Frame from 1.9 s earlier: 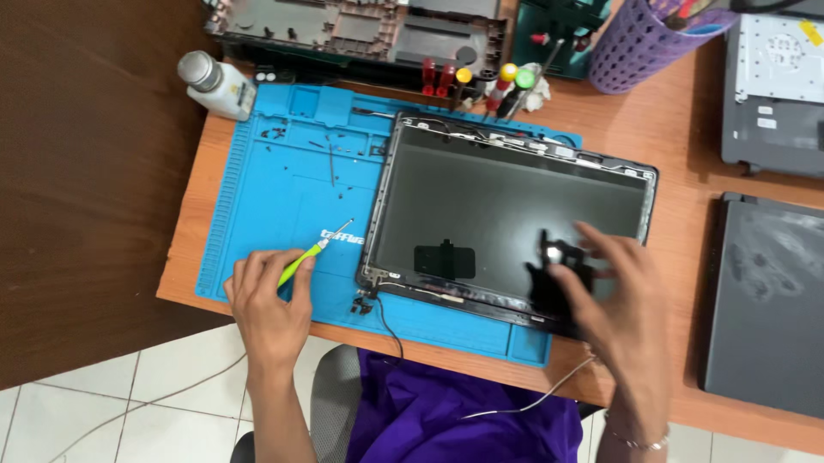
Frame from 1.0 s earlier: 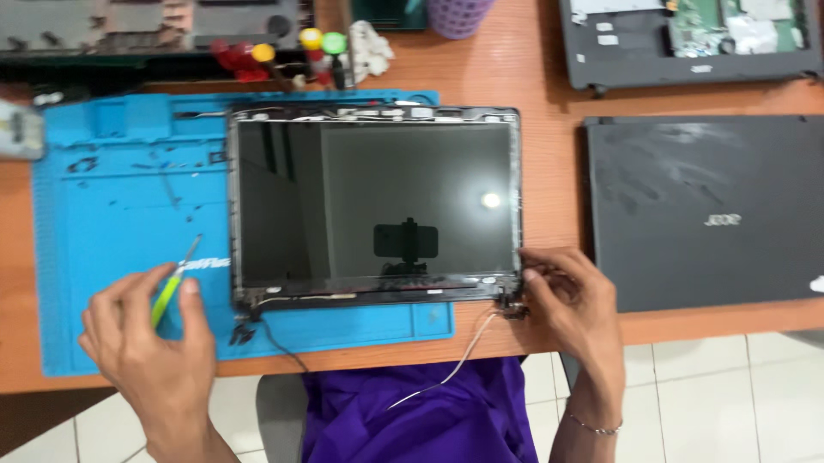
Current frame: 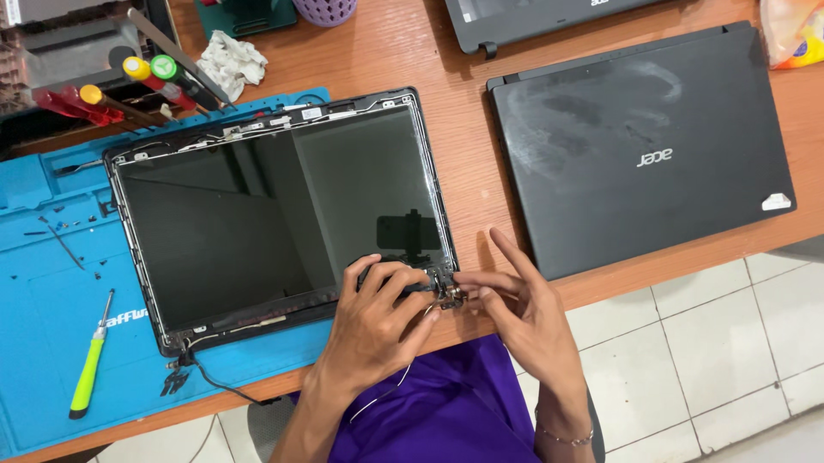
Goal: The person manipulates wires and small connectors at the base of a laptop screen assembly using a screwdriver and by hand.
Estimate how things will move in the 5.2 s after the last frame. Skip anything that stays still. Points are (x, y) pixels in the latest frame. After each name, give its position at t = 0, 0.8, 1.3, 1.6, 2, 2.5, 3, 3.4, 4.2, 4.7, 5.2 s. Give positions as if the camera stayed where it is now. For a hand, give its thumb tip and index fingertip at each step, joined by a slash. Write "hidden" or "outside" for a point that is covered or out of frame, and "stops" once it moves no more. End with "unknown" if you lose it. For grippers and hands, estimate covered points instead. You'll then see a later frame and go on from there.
metal hinge with long thin bracket: (434, 206) (434, 206) (432, 203) (435, 202) (435, 201) (435, 202) (432, 203) (434, 201) (417, 202) (402, 186) (382, 172)
left hand: (434, 312)/(428, 300) (444, 310)/(441, 309) (442, 313)/(438, 313) (439, 313)/(437, 313) (443, 313)/(441, 304) (444, 315)/(440, 312) (445, 322)/(436, 324) (442, 321)/(432, 321) (446, 324)/(435, 326) (416, 303)/(400, 310) (392, 288)/(391, 283)
right hand: (484, 288)/(495, 230) (469, 295)/(486, 232) (463, 297)/(460, 269) (457, 288)/(459, 267) (456, 287)/(457, 266) (456, 286)/(456, 266) (454, 290)/(455, 269) (452, 289)/(456, 264) (453, 281)/(452, 271) (461, 279)/(458, 259) (459, 285)/(456, 274)

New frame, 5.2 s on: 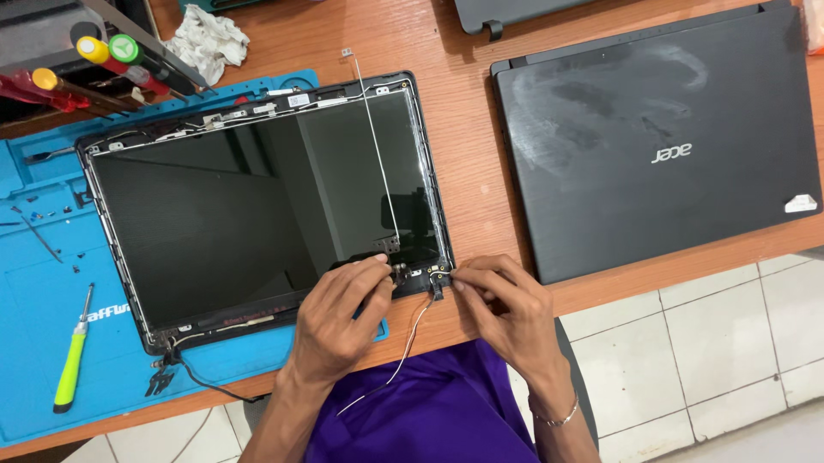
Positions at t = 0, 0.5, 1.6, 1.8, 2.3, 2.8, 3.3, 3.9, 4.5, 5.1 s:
thin white antenna wire: (398, 367) (398, 367) (398, 367) hidden hidden hidden hidden (337, 391) (332, 374) (330, 349)
left hand: (386, 286)/(384, 282) (388, 283)/(385, 273) (406, 315)/(387, 310) (431, 313)/(417, 300) (422, 301)/(417, 295) (419, 301)/(415, 290) (421, 299)/(415, 291) (419, 295)/(414, 284) (421, 297)/(417, 289) (414, 283)/(420, 270)

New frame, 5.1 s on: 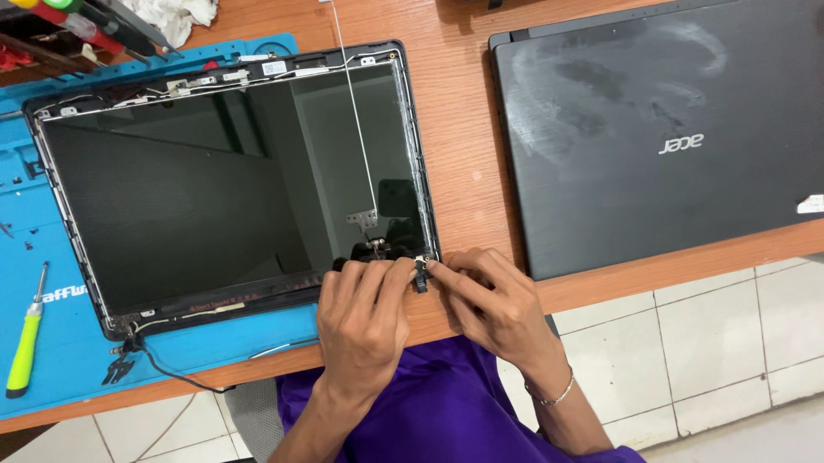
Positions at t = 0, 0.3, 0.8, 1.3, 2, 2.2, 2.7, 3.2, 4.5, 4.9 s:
thin white antenna wire: (305, 342) (309, 339) (305, 343) (310, 343) (306, 333) (308, 330) (307, 302) (304, 302) (278, 256) (281, 245)
left hand: (402, 273)/(408, 259) (409, 268)/(414, 255) (410, 275)/(409, 260) (418, 281)/(416, 268) (396, 277)/(407, 256) (403, 278)/(406, 255) (412, 263)/(409, 251) (413, 269)/(415, 247) (413, 261)/(397, 262) (401, 285)/(400, 264)
right hand: (446, 291)/(431, 262) (444, 289)/(428, 263) (440, 297)/(429, 259) (435, 312)/(427, 263) (438, 305)/(424, 265) (440, 306)/(424, 266) (446, 299)/(430, 262) (444, 305)/(431, 257) (450, 308)/(427, 259) (456, 312)/(430, 260)

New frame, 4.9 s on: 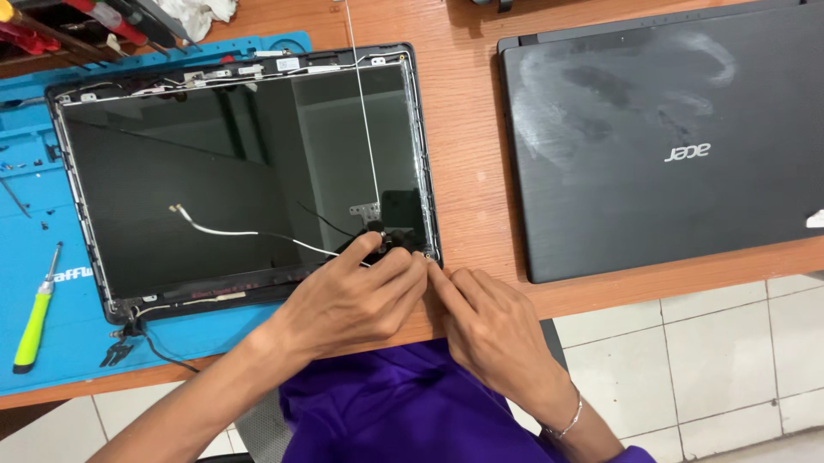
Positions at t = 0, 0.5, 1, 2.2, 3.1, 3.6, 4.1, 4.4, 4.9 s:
thin white antenna wire: (290, 239) (223, 315) (239, 304) (295, 229) (333, 178) (319, 209) (303, 210) (296, 205) (293, 226)
left hand: (405, 283)/(405, 263) (377, 286)/(367, 269) (366, 269)/(351, 266) (390, 263)/(396, 261) (407, 258)/(391, 258) (383, 276)/(372, 272) (400, 258)/(399, 250) (399, 276)/(401, 262) (390, 272)/(390, 260)
right hand: (458, 313)/(435, 260) (467, 316)/(429, 252) (464, 308)/(433, 261) (462, 310)/(430, 257) (465, 316)/(443, 278) (464, 309)/(425, 253) (475, 308)/(430, 264) (471, 303)/(431, 263) (470, 301)/(433, 264)

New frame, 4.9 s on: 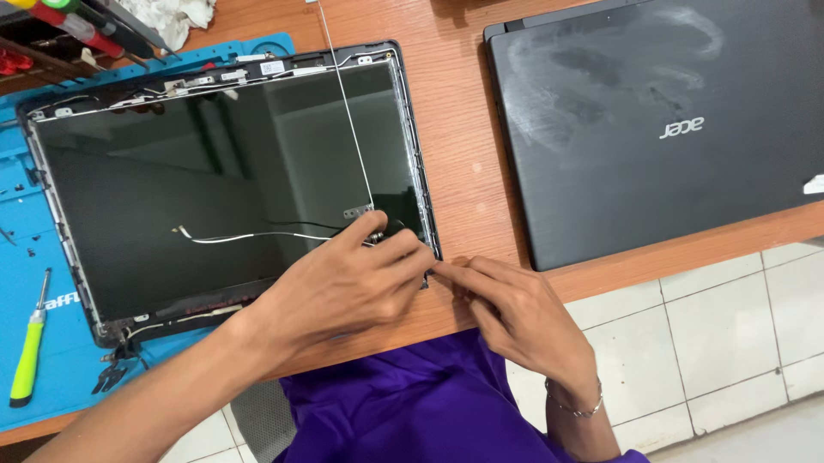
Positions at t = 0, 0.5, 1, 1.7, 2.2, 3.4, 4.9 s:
metal hinge with long thin bracket: (349, 114) (365, 111) (371, 113) stops
thin white antenna wire: (295, 234) (287, 228) (296, 256) (286, 249) (282, 265) (324, 168) (303, 215)
left hand: (395, 275)/(394, 263) (394, 277)/(403, 258) (402, 257)/(403, 242) (398, 274)/(399, 261) (388, 267)/(389, 260) (401, 264)/(391, 262) (401, 269)/(403, 258)

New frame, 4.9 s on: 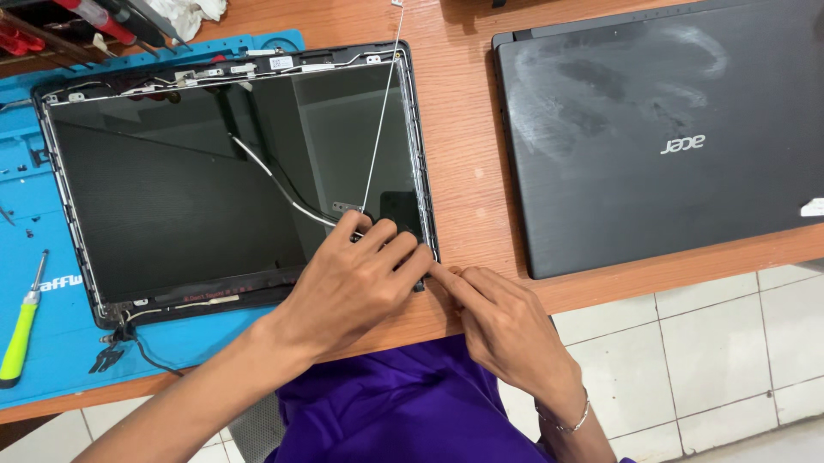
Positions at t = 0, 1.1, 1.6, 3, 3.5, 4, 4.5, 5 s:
metal hinge with long thin bracket: (382, 116) (382, 116) (380, 127) (358, 166) (339, 169) (362, 168) (366, 167) (371, 167)
thin white antenna wire: (309, 213) (299, 240) (295, 242) (287, 298) (297, 329) (290, 339) (283, 333) (273, 340)
left hand: (405, 271)/(407, 260) (394, 283)/(403, 264) (380, 284)/(395, 261) (416, 295)/(406, 281) (411, 302)/(416, 281) (408, 304)/(403, 295) (400, 305)/(397, 284) (397, 297)/(394, 284)
right hand: (469, 308)/(441, 263) (464, 305)/(435, 270) (467, 307)/(436, 268) (471, 308)/(436, 270) (467, 310)/(435, 270) (461, 306)/(425, 269) (462, 307)/(419, 272) (467, 305)/(429, 266)

